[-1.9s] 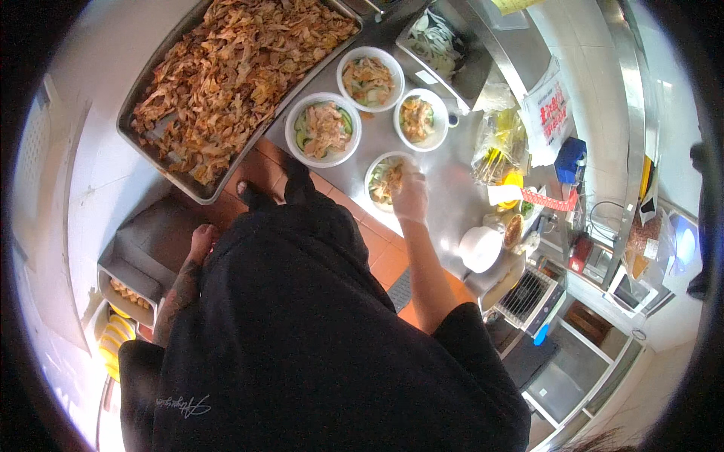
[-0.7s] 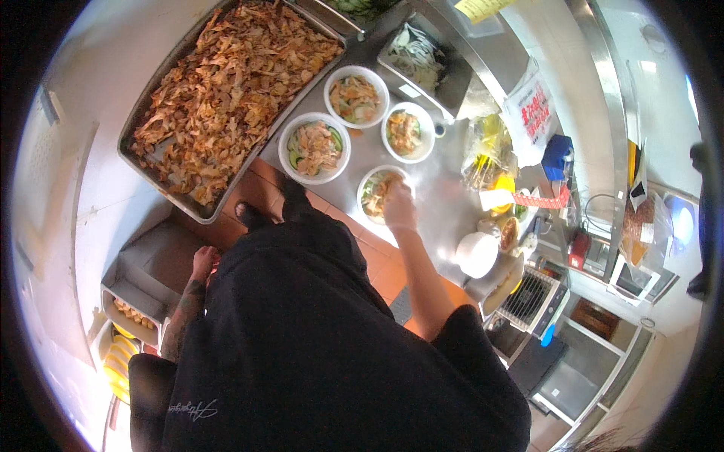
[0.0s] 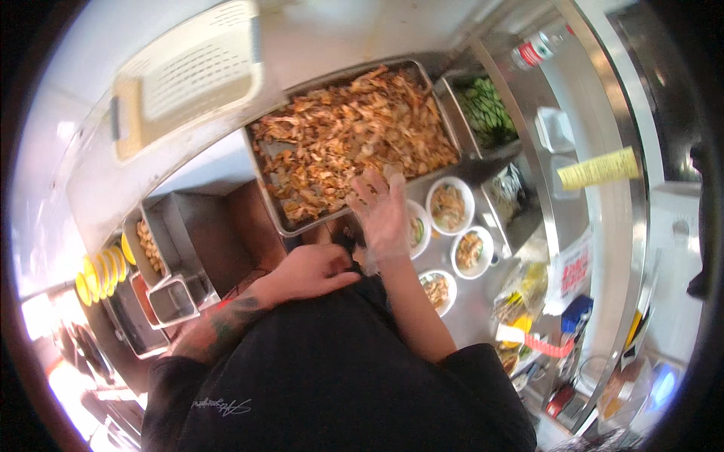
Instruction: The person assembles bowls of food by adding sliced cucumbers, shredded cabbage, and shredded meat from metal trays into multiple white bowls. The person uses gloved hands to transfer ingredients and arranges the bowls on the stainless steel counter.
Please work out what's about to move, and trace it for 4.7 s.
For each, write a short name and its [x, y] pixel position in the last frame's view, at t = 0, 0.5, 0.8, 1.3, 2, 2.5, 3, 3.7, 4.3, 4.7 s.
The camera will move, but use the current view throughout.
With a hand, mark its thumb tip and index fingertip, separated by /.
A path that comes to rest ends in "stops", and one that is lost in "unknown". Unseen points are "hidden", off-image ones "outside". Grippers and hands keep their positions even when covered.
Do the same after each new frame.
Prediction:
small rectangular steel pan: [173, 301] [173, 301] [173, 301] [187, 317] [267, 248] [226, 266] [193, 314] [181, 305] stops
few fried tofu cubes: hidden hidden [189, 288] [211, 313] [341, 241] [413, 220] hidden hidden hidden hidden
handful of fried tofu cubes: hidden hidden hidden hidden hidden hidden hidden [171, 243] [159, 252] [459, 256]
left hand: [349, 274]/[335, 269] [335, 254]/[332, 255] [194, 301]/[197, 303] [213, 332]/[211, 329] [257, 287]/[254, 277] [231, 297]/[228, 295] [222, 325]/[224, 327] [238, 336]/[241, 335] [279, 348]/[283, 349] [231, 299]/[234, 302]
right hand: [404, 184]/[387, 171] [313, 153]/[293, 161] [291, 160]/[281, 169] [195, 309]/[197, 306] [345, 245]/[353, 236] [413, 217]/[420, 210] [182, 257]/[181, 251] [172, 246]/[173, 244] [156, 256]/[163, 255] [445, 248]/[449, 249]

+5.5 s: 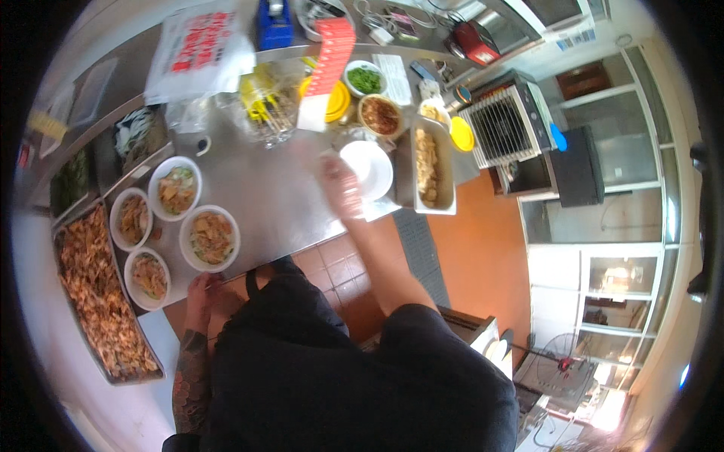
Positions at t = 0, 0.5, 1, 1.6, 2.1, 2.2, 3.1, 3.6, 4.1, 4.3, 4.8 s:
bunch of pale yellow tofu skin slices: hidden hidden [428, 169] [240, 167] [176, 189] stops
bunch of pale yellow tofu skin slices: hidden hidden hidden hidden hidden hidden [439, 172] [231, 237] [205, 243] stops
left hand: [204, 273]/[214, 275] [179, 275]/[185, 275] [197, 325]/[199, 330] [220, 338]/[224, 339] [239, 368]/[243, 369] [229, 358]/[234, 358] [219, 323]/[222, 324] [230, 325]/[235, 328] [247, 362]/[252, 361] [233, 353]/[232, 353] [206, 324]/[207, 326]
right hand: [331, 173]/[329, 165] [434, 165]/[432, 163] [427, 169]/[429, 166] [249, 161]/[250, 159] [295, 130]/[291, 124] [370, 125]/[368, 123] [452, 162]/[451, 165] [234, 217]/[235, 215] [299, 152]/[294, 147] [422, 151]/[422, 152] [445, 176]/[445, 170]

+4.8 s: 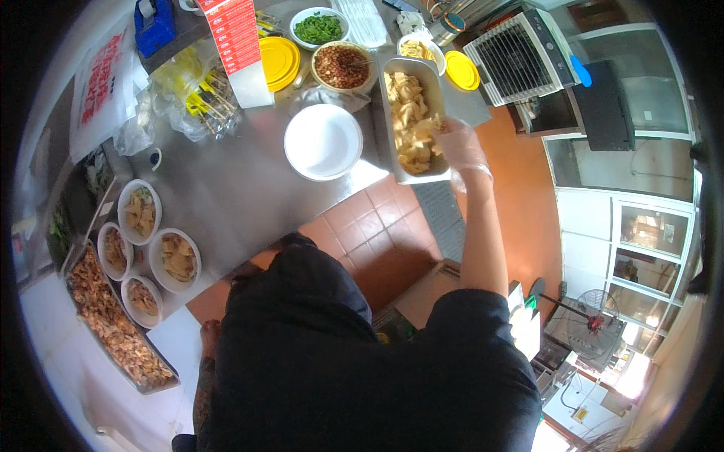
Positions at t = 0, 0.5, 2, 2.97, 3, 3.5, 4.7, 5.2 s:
bunch of pale yellow tofu skin slices: [422, 140] [235, 133] [119, 241] [116, 251] stops
bunch of pale yellow tofu skin slices: hidden hidden hidden [413, 119] [411, 116] [432, 119] [143, 299] [143, 299]
left hand: [214, 320]/[217, 321] [232, 326]/[239, 329] [260, 363]/[264, 361] [217, 340]/[219, 338] [215, 339]/[218, 337] [215, 340]/[218, 340] [224, 308]/[221, 307] [189, 287]/[188, 289]
right hand: [437, 129]/[438, 121] [202, 146]/[203, 132] [97, 243]/[98, 234] [421, 121]/[424, 120] [420, 122]/[423, 120] [435, 117]/[436, 125] [190, 207]/[188, 186] [243, 187]/[231, 188]

